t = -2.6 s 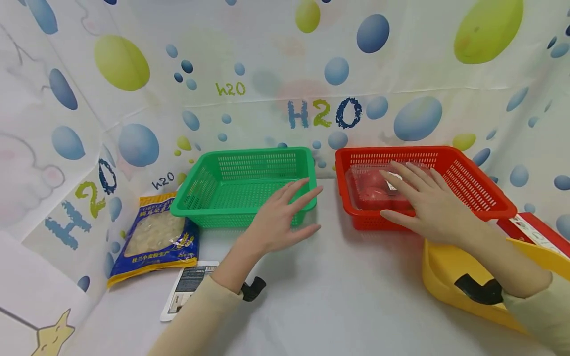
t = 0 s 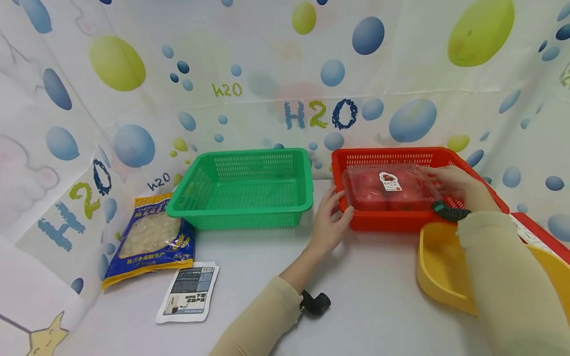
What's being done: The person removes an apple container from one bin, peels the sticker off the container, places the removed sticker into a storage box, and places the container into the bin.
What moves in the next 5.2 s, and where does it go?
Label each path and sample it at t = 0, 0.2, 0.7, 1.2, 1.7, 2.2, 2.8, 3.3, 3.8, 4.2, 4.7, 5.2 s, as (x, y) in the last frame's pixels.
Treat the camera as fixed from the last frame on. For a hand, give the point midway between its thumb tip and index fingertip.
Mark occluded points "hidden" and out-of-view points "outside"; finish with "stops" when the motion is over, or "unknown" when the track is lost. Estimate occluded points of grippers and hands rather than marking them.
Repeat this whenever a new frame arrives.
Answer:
clear plastic container of red fruit: (392, 188) (393, 188) (393, 188) (393, 187) (394, 184) (398, 179) (399, 168) (391, 165) (374, 174) (350, 191) (327, 224) (326, 249)
white fruit label sticker: (389, 181) (389, 181) (389, 181) (390, 179) (389, 177) (393, 169) (396, 155) (387, 150) (371, 160) (346, 176) (327, 209) (325, 234)
left hand: (343, 199) (344, 199) (343, 200) (342, 199) (343, 199) (343, 199) (336, 192) (322, 179) (304, 175) (278, 184) (259, 209) (262, 232)

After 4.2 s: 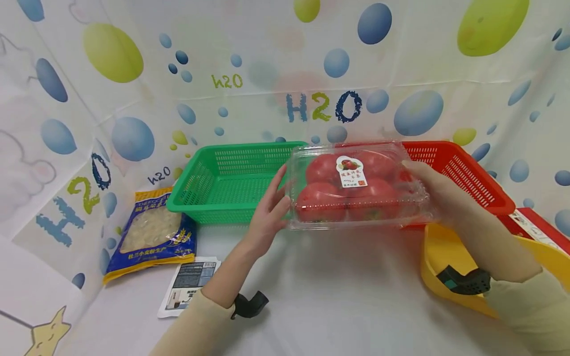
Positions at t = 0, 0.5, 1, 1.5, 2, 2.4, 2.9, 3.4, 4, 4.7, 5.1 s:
clear plastic container of red fruit: (354, 187) (330, 221) (328, 246) (328, 258) stops
white fruit label sticker: (351, 172) (330, 206) (329, 231) (328, 242) (327, 246) stops
left hand: (280, 179) (260, 206) (264, 229) (268, 241) (272, 244) (271, 243) (271, 234) (283, 240) (287, 249) stops
right hand: (393, 162) (376, 201) (369, 230) (364, 242) (358, 241) (360, 240) (369, 229) (348, 214) (320, 228) (316, 238) (318, 236)

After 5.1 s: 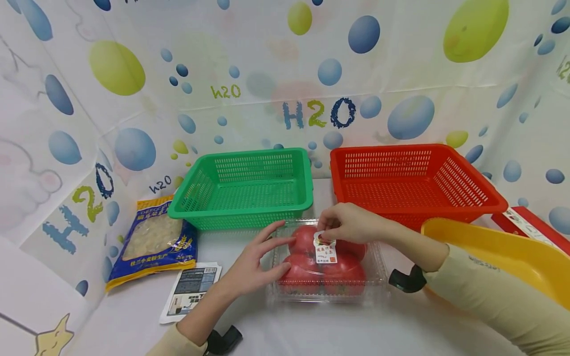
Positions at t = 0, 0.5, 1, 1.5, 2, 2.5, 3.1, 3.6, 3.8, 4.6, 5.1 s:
white fruit label sticker: (325, 248) (342, 235) (395, 233) (443, 248) (442, 259) (438, 264) stops
right hand: (315, 237) (335, 221) (389, 221) (435, 232) (436, 245) (438, 242) (401, 224) (368, 234) (362, 233) (355, 241) (356, 245)

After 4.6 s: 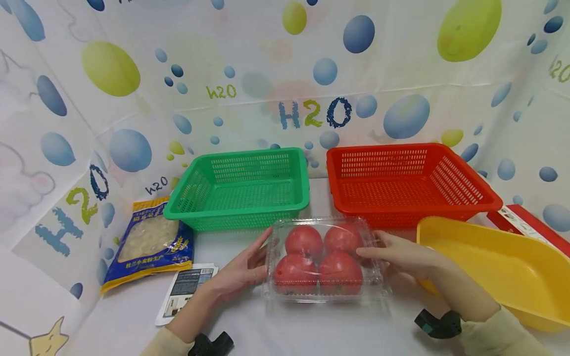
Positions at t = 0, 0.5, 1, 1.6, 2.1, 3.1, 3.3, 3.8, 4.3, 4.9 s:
clear plastic container of red fruit: (322, 260) (320, 264) (316, 243) (308, 212) (292, 188) (258, 161) (254, 157) (240, 159) (242, 171) (244, 182)
left hand: (265, 247) (262, 242) (247, 224) (240, 203) (220, 198) (197, 216) stops
right hand: (352, 240) (352, 244) (361, 222) (345, 198) (328, 172) (291, 143) (286, 141) (269, 144) (265, 152) (264, 167)

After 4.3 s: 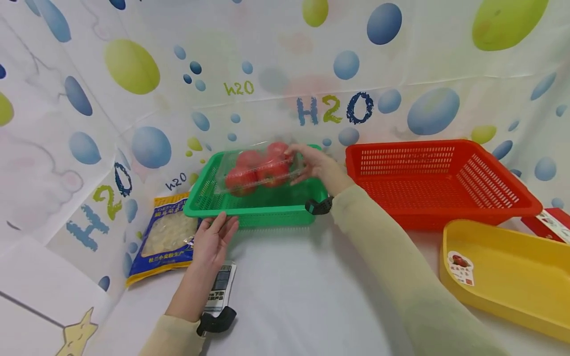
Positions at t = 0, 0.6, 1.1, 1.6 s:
clear plastic container of red fruit: (259, 169) (261, 180) (252, 184) (250, 183)
right hand: (282, 150) (281, 165) (279, 169) (280, 165)

